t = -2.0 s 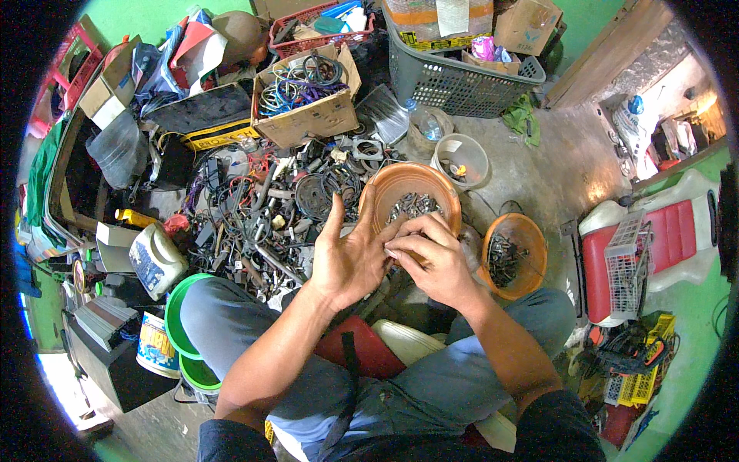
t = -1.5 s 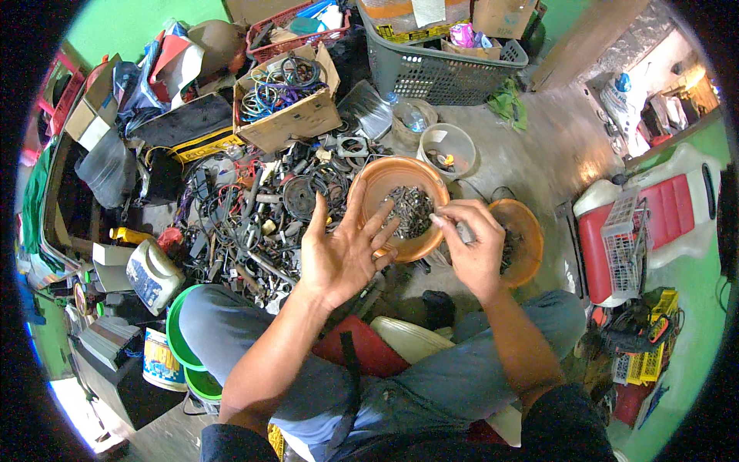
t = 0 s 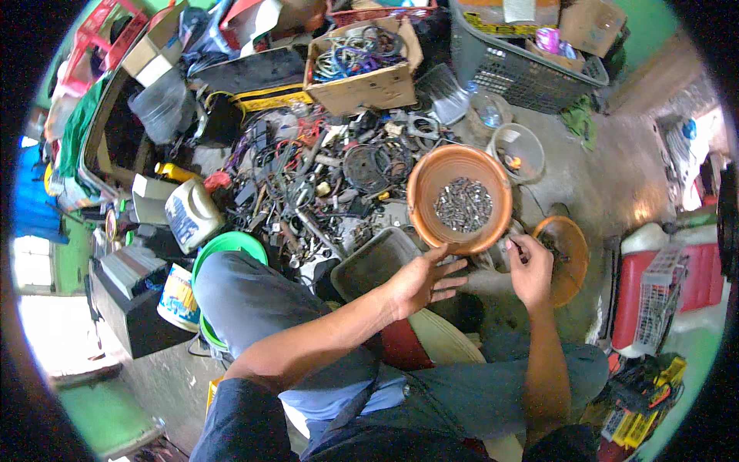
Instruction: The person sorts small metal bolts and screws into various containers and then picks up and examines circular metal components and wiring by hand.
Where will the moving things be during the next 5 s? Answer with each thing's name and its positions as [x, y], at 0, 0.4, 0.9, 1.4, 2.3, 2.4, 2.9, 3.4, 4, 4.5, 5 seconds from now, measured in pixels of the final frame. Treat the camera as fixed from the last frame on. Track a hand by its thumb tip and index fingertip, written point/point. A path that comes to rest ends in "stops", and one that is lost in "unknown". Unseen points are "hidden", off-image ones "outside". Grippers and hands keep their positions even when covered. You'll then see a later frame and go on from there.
gray rectangular plastic tray: [374, 263] [374, 263] [369, 269] [384, 261] [371, 240] [367, 235] [348, 278] hidden hidden hidden hidden
lime green plastic basin: [211, 333] [211, 333] [211, 333] [211, 333] [211, 333] [211, 333] [211, 333] [211, 333] [227, 322] [231, 321] [219, 336]
left hand: [445, 243]/[457, 247] [380, 238]/[400, 238] [345, 248]/[338, 243] [360, 259]/[344, 253] [348, 238]/[338, 235] [348, 237]/[336, 233] [328, 212]/[309, 196] [146, 325]/[132, 307] [228, 329]/[213, 321] [228, 333]/[210, 314] [209, 342]/[193, 330]
right hand: [509, 244]/[512, 240] [443, 254]/[446, 248] [392, 252]/[393, 237] [415, 269]/[423, 252] [418, 243]/[417, 235] [414, 246]/[417, 234] [415, 210]/[416, 203] [203, 203]/[199, 181] [243, 345]/[240, 336] [268, 331]/[260, 316] [256, 329]/[254, 313]

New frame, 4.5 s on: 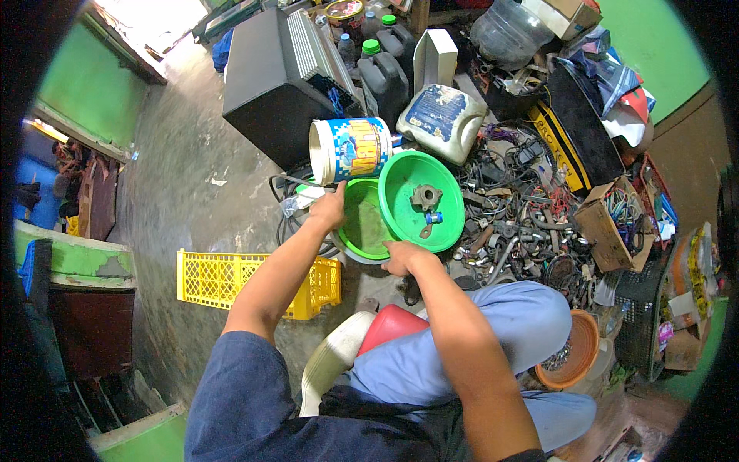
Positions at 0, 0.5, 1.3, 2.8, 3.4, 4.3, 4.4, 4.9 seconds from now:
lime green plastic basin: [364, 219] [345, 220] [327, 196] [502, 313] [496, 310] [517, 316] stops
left hand: [339, 216]/[342, 183] [319, 203]/[322, 178] [274, 190]/[267, 179] [489, 297]/[488, 269] [480, 281]/[493, 265] [572, 268]/[588, 242] [590, 263]/[609, 241] [520, 280]/[535, 273]
right hand: [388, 268]/[387, 246] [383, 256]/[390, 240] [365, 223]/[374, 201] [516, 335]/[525, 332] [507, 335]/[531, 326] [608, 313]/[612, 309] [618, 304]/[622, 299] [547, 293]/[553, 289]

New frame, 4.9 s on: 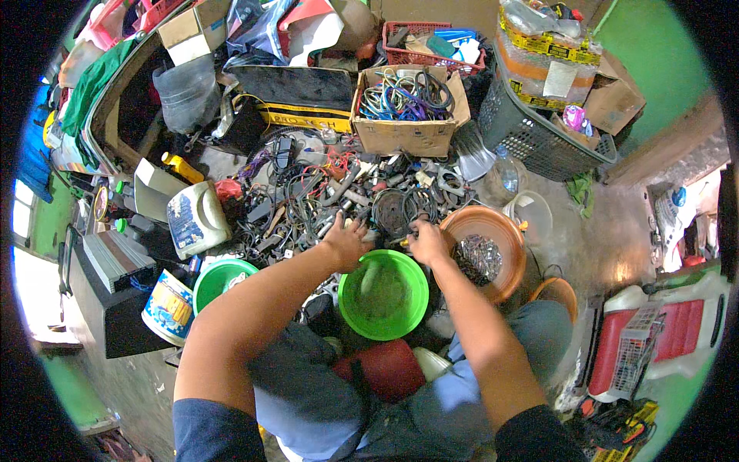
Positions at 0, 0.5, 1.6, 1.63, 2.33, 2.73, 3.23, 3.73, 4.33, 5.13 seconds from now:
large black ring: [395, 215] [395, 211] [360, 162] [361, 161] [396, 140] [390, 133] [377, 145] [373, 209] [388, 300] [383, 297]
left hand: [360, 263]/[371, 239] [373, 244]/[379, 222] [358, 166]/[356, 142] [360, 170]/[361, 152] [336, 116]/[342, 129] [336, 122]/[344, 115] [344, 127]/[344, 122] [351, 200]/[345, 188] [365, 295]/[369, 285] [354, 224]/[344, 206]
right hand: [409, 236]/[414, 225] [404, 229]/[409, 220] [405, 158]/[398, 162] [406, 159]/[399, 166] [451, 126]/[445, 125] [446, 124]/[437, 118] [414, 155]/[407, 142] [405, 192]/[405, 197] [410, 295]/[413, 286] [438, 223]/[436, 213]

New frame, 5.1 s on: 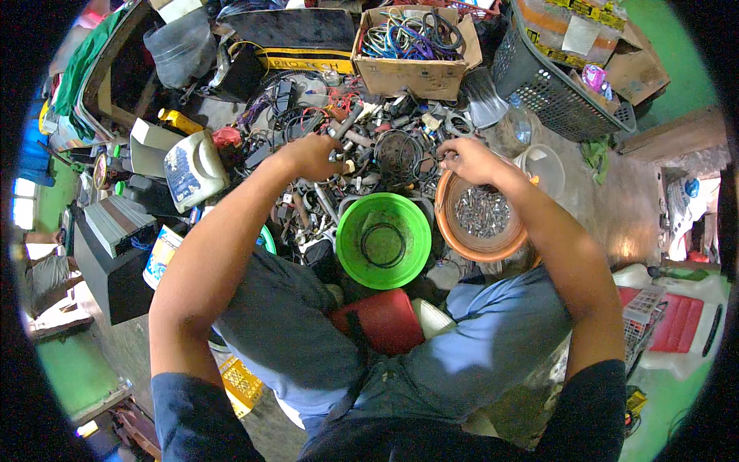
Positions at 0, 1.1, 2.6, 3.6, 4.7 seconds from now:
thin dark wire ring: hidden [401, 155] [356, 125] [374, 123] [382, 222]
left hand: [350, 167]/[340, 148] [386, 180]/[392, 149] [321, 104]/[331, 113] [366, 132]/[362, 130] [364, 226]/[359, 217]
right hand: [440, 168]/[439, 158] [423, 152]/[418, 146] [403, 135]/[405, 129] [390, 130]/[390, 115] [403, 207]/[402, 201]

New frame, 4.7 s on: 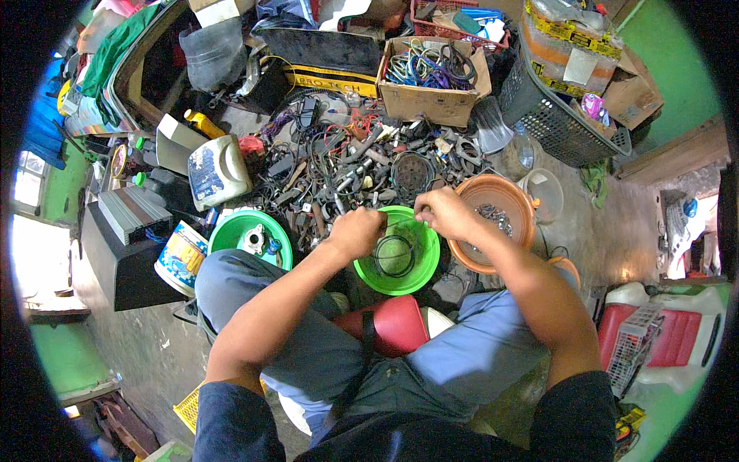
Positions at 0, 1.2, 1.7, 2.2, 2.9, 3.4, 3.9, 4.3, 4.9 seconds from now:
thin dark wire ring: [398, 231] [395, 250] [395, 250] [395, 250] [395, 250] [395, 250] [395, 250] hidden hidden
gray metal gasket ring: hidden [412, 186] [425, 175] [408, 120] [405, 124] [412, 131] [410, 190] [400, 238] [393, 249]
left hand: [381, 234]/[377, 226] [410, 227]/[405, 207] [418, 191]/[407, 174] [395, 129]/[381, 100] [391, 122]/[381, 114] [395, 129]/[383, 127] [394, 189]/[386, 185] [388, 236]/[380, 230] [397, 218]/[379, 207]
right hand: [418, 218]/[417, 214] [424, 197]/[424, 191] [434, 163]/[434, 160] [433, 119]/[429, 110] [425, 156]/[433, 110] [431, 157]/[438, 120] [429, 198]/[429, 191] [417, 236]/[420, 232] [433, 207]/[433, 203]

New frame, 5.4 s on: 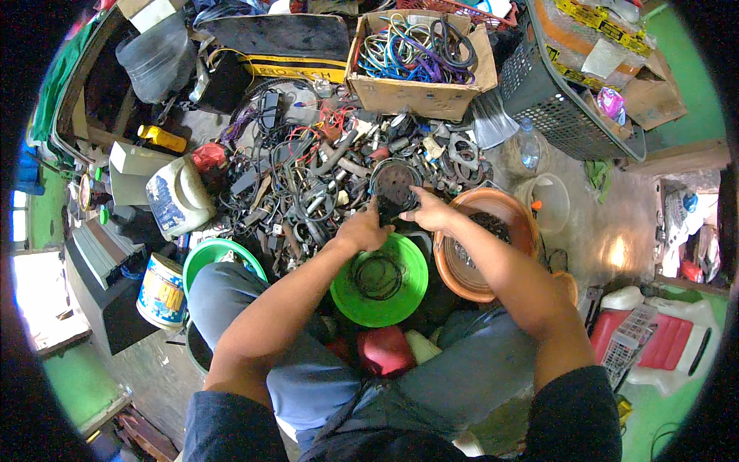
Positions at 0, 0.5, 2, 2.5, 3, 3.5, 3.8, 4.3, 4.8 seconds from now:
dark round perforated metal plate: [396, 182] [395, 183] [390, 184] [397, 151] [432, 154] [420, 155] [406, 148] [395, 142] [402, 160]
left hand: [390, 225]/[374, 199] [389, 211]/[384, 210] [376, 187]/[374, 188] [369, 151]/[374, 149] [382, 155]/[394, 141] [362, 163]/[380, 145] [361, 160]/[377, 148] [353, 154]/[365, 143] [359, 161]/[374, 149]
right hand: [402, 216]/[411, 188] [399, 210]/[404, 198] [410, 173]/[406, 175] [427, 133]/[404, 141] [459, 210]/[446, 149] [415, 236]/[405, 189] [402, 216]/[397, 173] [406, 192]/[399, 167] [419, 188]/[399, 165]

